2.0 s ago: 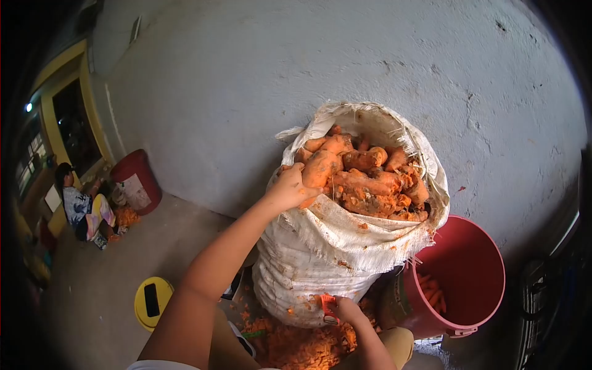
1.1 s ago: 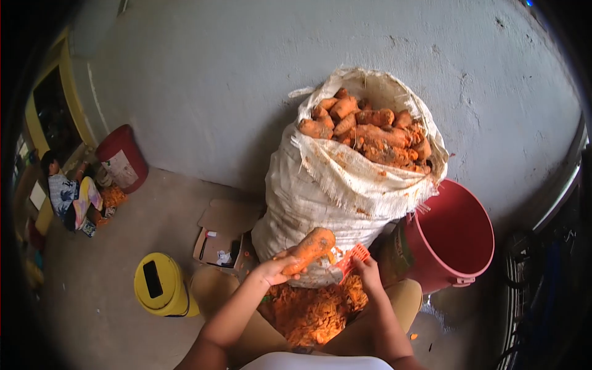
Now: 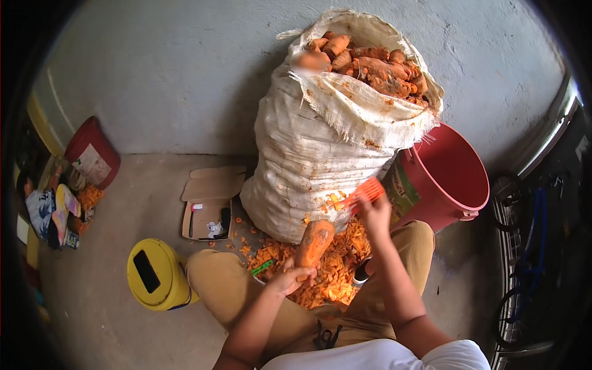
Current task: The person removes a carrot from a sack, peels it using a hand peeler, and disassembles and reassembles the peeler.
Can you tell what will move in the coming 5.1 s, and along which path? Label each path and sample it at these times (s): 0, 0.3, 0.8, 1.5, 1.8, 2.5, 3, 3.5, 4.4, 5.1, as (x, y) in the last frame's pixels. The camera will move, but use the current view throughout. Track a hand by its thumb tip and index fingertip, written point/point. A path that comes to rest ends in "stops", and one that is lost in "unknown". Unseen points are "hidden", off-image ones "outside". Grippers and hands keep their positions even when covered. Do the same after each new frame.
orange hand peeler: (361, 197) (337, 222) (354, 209) (330, 227) (351, 209) (376, 198) (352, 209) (331, 227) (330, 228) (383, 198)
left hand: (310, 270)/(314, 257) (309, 262)/(315, 254) (307, 265)/(316, 254) (309, 265)/(317, 257) (312, 271)/(319, 260) (318, 277)/(318, 266) (319, 272)/(312, 253) (321, 272)/(311, 250) (325, 271)/(309, 243) (316, 277)/(303, 250)
right hand: (362, 192)/(363, 188) (340, 214)/(342, 207) (361, 204)/(362, 197) (333, 220)/(335, 213) (355, 203)/(357, 197) (380, 193)/(382, 193) (354, 203)/(357, 201) (335, 219)/(339, 215) (334, 220)/(336, 214) (389, 192)/(390, 191)

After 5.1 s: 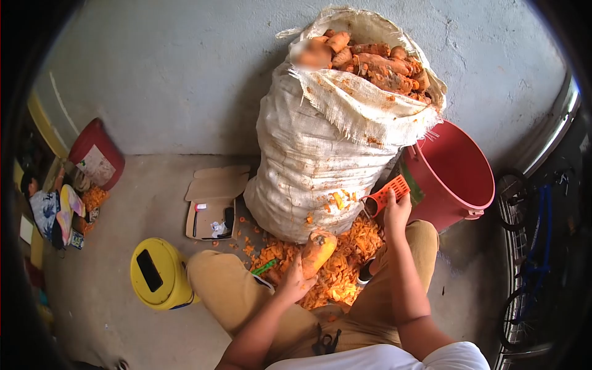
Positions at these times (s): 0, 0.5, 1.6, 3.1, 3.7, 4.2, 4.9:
large carrot: (317, 253) (304, 243) (341, 234) (351, 236) stops
orange hand peeler: (386, 196) (341, 235) (348, 215) (358, 215) stops
green box cutter: hidden hidden hidden (212, 228) (253, 209) (275, 208) (294, 221)
left hand: (317, 276)/(304, 249) (315, 262)/(305, 256) (127, 353)/(119, 330) (249, 229)/(251, 212) (266, 215)/(261, 197) (283, 219)/(282, 203) (299, 225)/(302, 220)
right hand: (391, 189)/(393, 189) (344, 226)/(341, 223) (355, 224)/(336, 227) (365, 225)/(347, 224) stops

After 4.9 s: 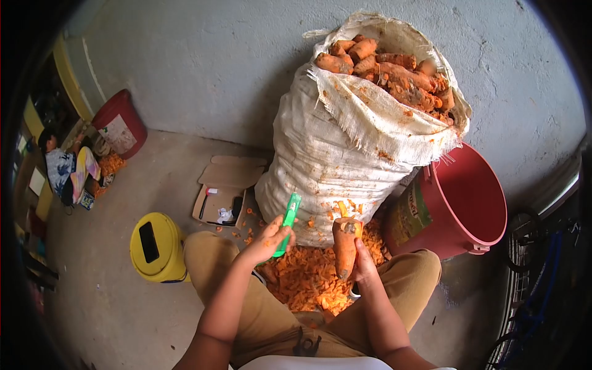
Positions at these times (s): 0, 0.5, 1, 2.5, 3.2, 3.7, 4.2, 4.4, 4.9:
large carrot: (345, 247) (344, 247) (342, 247) (328, 244) (323, 242) (316, 259) (318, 239) (326, 242) (305, 243)
orange hand peeler: (355, 228) (354, 228) (352, 228) (338, 224) (337, 219) (317, 247) (372, 229) (366, 230) (349, 216)
green box cutter: (287, 223) (281, 222) (282, 218) (260, 231) (272, 239) (263, 246) stops
left hand: (291, 227)/(297, 223) (281, 221)/(282, 233) (285, 218)/(291, 217) (258, 216)/(265, 233) (273, 223)/(267, 225) (304, 245)/(314, 254) (293, 241)/(314, 235) (300, 248)/(322, 242) (291, 232)/(314, 241)
right hand: (357, 240)/(346, 234) (355, 240)/(344, 235) (353, 239)/(344, 233) (338, 234)/(330, 229) (331, 233)/(328, 225) (314, 265)/(318, 243) (378, 224)/(367, 221) (370, 224)/(360, 218) (352, 210)/(352, 212)

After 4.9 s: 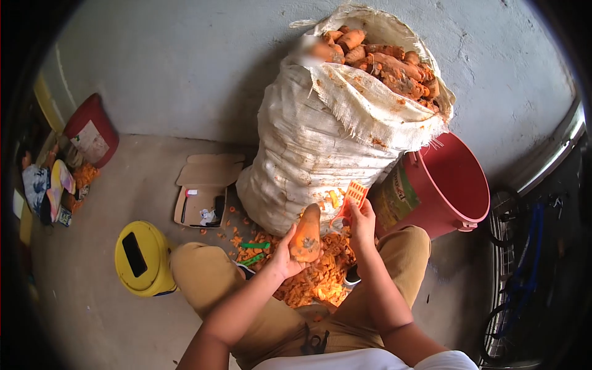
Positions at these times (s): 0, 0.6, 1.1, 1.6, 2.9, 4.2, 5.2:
large carrot: (306, 236) (301, 231) (306, 232) (307, 232) (320, 237) (315, 237) (313, 249)
orange hand peeler: (350, 204) (359, 200) (340, 205) (320, 224) (359, 191) (337, 203) (332, 214)
left hand: (292, 226)/(314, 233) (285, 226)/(309, 228) (292, 227)/(312, 229) (292, 225)/(314, 224) (321, 259)/(316, 241) (317, 256)/(304, 231) (299, 236)/(319, 240)
right hand: (353, 198)/(351, 200) (362, 199)/(371, 197) (341, 204)/(354, 198) (318, 221)/(330, 209) (358, 187)/(371, 183) (336, 200)/(349, 197) (333, 211)/(345, 199)

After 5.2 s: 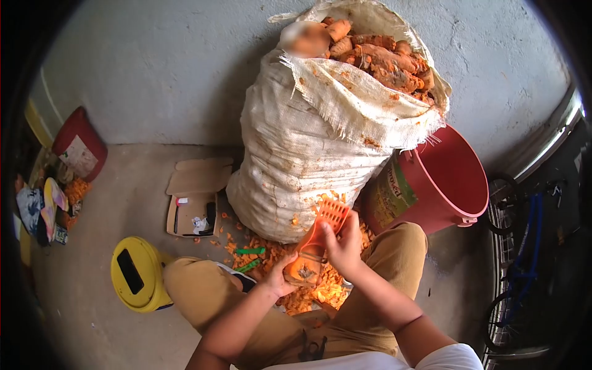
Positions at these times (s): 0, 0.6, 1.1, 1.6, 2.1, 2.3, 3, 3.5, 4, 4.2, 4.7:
large carrot: (306, 262) (302, 255) (305, 255) (296, 237) (289, 238) (293, 243) (308, 258) (301, 256) (307, 257) (310, 258) (312, 260)
orange hand peeler: (324, 227) (340, 207) (353, 199) (334, 227) (326, 236) (325, 242) (331, 218) (322, 216) (334, 213) (339, 208) (333, 211)
left hand: (291, 250)/(313, 250) (283, 245)/(318, 256) (284, 246)/(319, 257) (289, 245)/(302, 238) (291, 246)/(293, 235) (297, 248)/(294, 234) (294, 246)/(312, 253) (307, 268)/(311, 261) (309, 272)/(314, 263) stops
right hand: (324, 223)/(337, 209) (342, 201)/(351, 195) (353, 196)/(363, 190) (339, 217)/(348, 212) (331, 231)/(322, 227) (330, 236)/(321, 231) (335, 216)/(333, 212) (325, 208)/(326, 205) (338, 209)/(345, 199) (344, 202)/(352, 199) (337, 208)/(342, 203)

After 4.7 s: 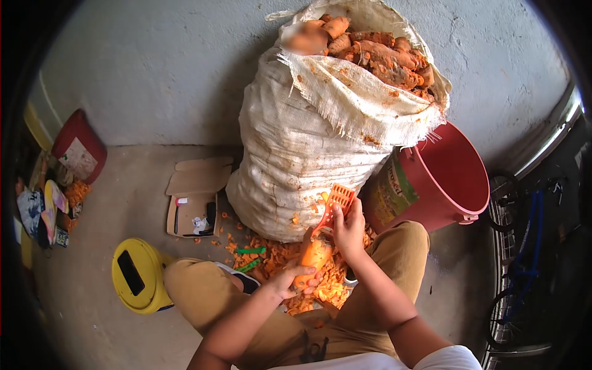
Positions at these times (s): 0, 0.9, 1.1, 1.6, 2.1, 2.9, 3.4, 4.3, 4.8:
large carrot: (313, 260) (311, 259) (309, 255) (304, 254) (310, 260) (318, 265) (310, 276) (317, 284) (316, 279)
orange hand peeler: (333, 210) (330, 209) (329, 208) (339, 205) (378, 193) (366, 190) (360, 196) (336, 243) (353, 216)
left hand: (313, 270)/(318, 264) (317, 269)/(318, 265) (316, 267)/(316, 262) (307, 267)/(310, 263) (313, 284)/(315, 276) (314, 283)/(324, 277) (308, 295)/(316, 283) (319, 291)/(326, 281) (314, 292)/(321, 283)
right hand: (337, 207)/(342, 201) (331, 200)/(341, 203) (333, 198)/(341, 202) (347, 194)/(348, 194) (387, 185)/(389, 191) (376, 184)/(376, 185) (366, 191)/(370, 193) (340, 235)/(349, 227) (354, 208)/(360, 202)

